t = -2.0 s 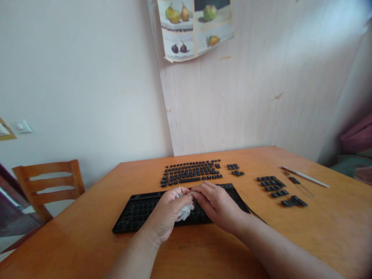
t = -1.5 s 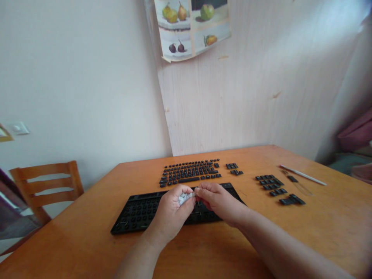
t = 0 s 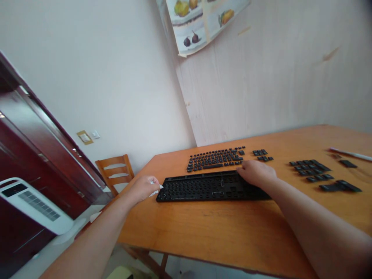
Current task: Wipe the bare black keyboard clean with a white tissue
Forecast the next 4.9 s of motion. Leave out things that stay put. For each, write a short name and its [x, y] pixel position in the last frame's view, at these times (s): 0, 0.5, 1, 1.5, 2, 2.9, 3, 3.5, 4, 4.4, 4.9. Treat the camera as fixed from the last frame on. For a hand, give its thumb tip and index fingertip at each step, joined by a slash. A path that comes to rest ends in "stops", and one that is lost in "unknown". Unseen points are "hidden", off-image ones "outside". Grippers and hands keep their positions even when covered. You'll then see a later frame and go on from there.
crumpled white tissue: [156, 189] [159, 192] [165, 192] [167, 191] [172, 191] [190, 189] [191, 189] [197, 188] [206, 183] [206, 183] [213, 181]
left hand: [160, 186]/[158, 188] [161, 192]/[158, 195] [167, 191]/[164, 195] [169, 192]/[167, 195] [175, 192]/[174, 195] [190, 190]/[191, 193] [191, 190]/[192, 193] [198, 189]/[198, 193] [205, 188]/[205, 192] [206, 188]/[207, 191] [215, 188]/[215, 190]

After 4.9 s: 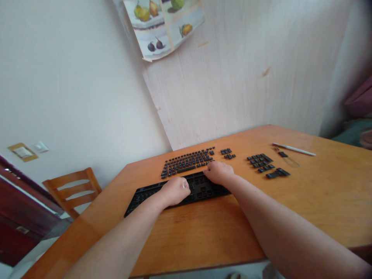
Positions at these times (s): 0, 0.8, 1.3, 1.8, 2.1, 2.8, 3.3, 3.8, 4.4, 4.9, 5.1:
crumpled white tissue: [185, 186] [178, 187] [183, 186] [183, 188] [184, 185] [184, 184] [143, 194] [125, 209] [136, 204] [145, 208] [152, 206]
left hand: [187, 193]/[188, 195] [185, 179]/[183, 177] [194, 183]/[188, 179] [192, 179]/[189, 181] [193, 187]/[191, 184] [189, 185]/[191, 184] [150, 193]/[147, 198] [128, 211]/[126, 214] [137, 211]/[135, 214] [148, 209]/[144, 214] [154, 207]/[151, 211]
right hand: [206, 171]/[210, 173] [190, 177]/[190, 183] [188, 173]/[193, 187] [188, 173]/[195, 181] [188, 173]/[194, 183] [189, 175]/[195, 183] [203, 165]/[211, 173] [211, 166]/[217, 170] stops

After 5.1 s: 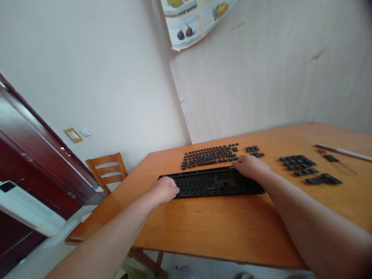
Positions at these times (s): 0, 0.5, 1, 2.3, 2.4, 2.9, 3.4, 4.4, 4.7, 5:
crumpled white tissue: [174, 191] [184, 191] [192, 189] [196, 175] [197, 176] [200, 181] [200, 184] [200, 190] [200, 189] [204, 188]
left hand: [175, 193]/[173, 196] [184, 192]/[182, 195] [194, 190]/[192, 194] [199, 177]/[198, 178] [199, 178]/[199, 179] [200, 182]/[201, 185] [203, 185]/[203, 188] [204, 193]/[204, 194] [204, 193]/[204, 195] [208, 192]/[209, 194]

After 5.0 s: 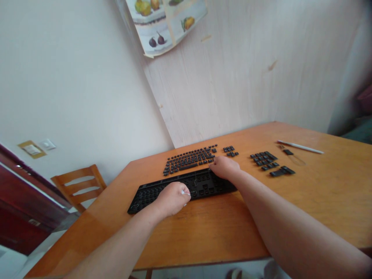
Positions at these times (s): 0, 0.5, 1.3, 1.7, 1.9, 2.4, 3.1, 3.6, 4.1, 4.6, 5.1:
crumpled white tissue: [184, 195] [193, 192] [167, 202] [169, 205] [172, 207] [175, 213] [174, 214] [174, 211] [175, 215] [170, 210] [178, 196]
left hand: [188, 198]/[189, 200] [193, 196]/[196, 198] [173, 192]/[174, 192] [176, 195]/[175, 193] [177, 197]/[175, 195] [182, 201]/[182, 200] [177, 201]/[179, 207] [181, 205]/[184, 206] [180, 204]/[184, 206] [178, 205]/[181, 204] [183, 195]/[183, 197]
right hand: [210, 165]/[214, 167] [210, 165]/[214, 167] [207, 165]/[211, 169] [187, 190]/[184, 193] [181, 198]/[180, 202] [184, 197]/[183, 202] [180, 189]/[183, 196] [176, 200]/[188, 210] [178, 201]/[187, 205] [175, 199]/[188, 207] [215, 146]/[216, 154]

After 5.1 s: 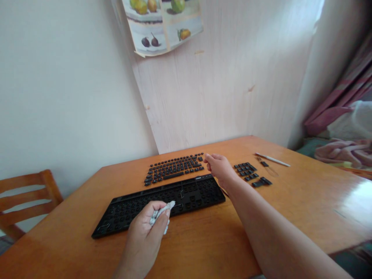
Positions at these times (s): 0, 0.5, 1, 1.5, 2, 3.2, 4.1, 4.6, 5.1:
crumpled white tissue: [163, 213] [160, 188] [166, 183] [179, 186] [182, 182] [189, 179] [181, 181] [178, 177] [181, 181]
left hand: [170, 211]/[169, 213] [167, 186]/[165, 190] [172, 183]/[169, 187] [182, 187]/[182, 189] [185, 183]/[184, 185] [191, 182]/[190, 183] [187, 170]/[185, 172] [172, 172]/[182, 173] [171, 172]/[186, 176]
right hand: [205, 156]/[205, 163] [208, 167]/[209, 171] [204, 170]/[207, 174] [205, 170]/[207, 174] [205, 170]/[207, 174] [205, 170]/[207, 173] [204, 161]/[204, 166] [178, 176]/[174, 177] unknown

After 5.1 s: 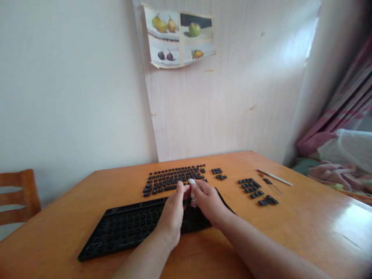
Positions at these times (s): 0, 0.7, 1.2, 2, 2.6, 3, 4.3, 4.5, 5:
crumpled white tissue: [189, 194] [195, 202] [200, 197] [204, 202] [200, 204] [197, 212] [202, 207] [208, 203] [209, 209]
left hand: [180, 183]/[193, 189] [186, 186]/[190, 197] [180, 193]/[174, 198] [188, 203]/[178, 200] [187, 202]/[178, 201] [186, 203]/[178, 200] [179, 197]/[177, 202] stops

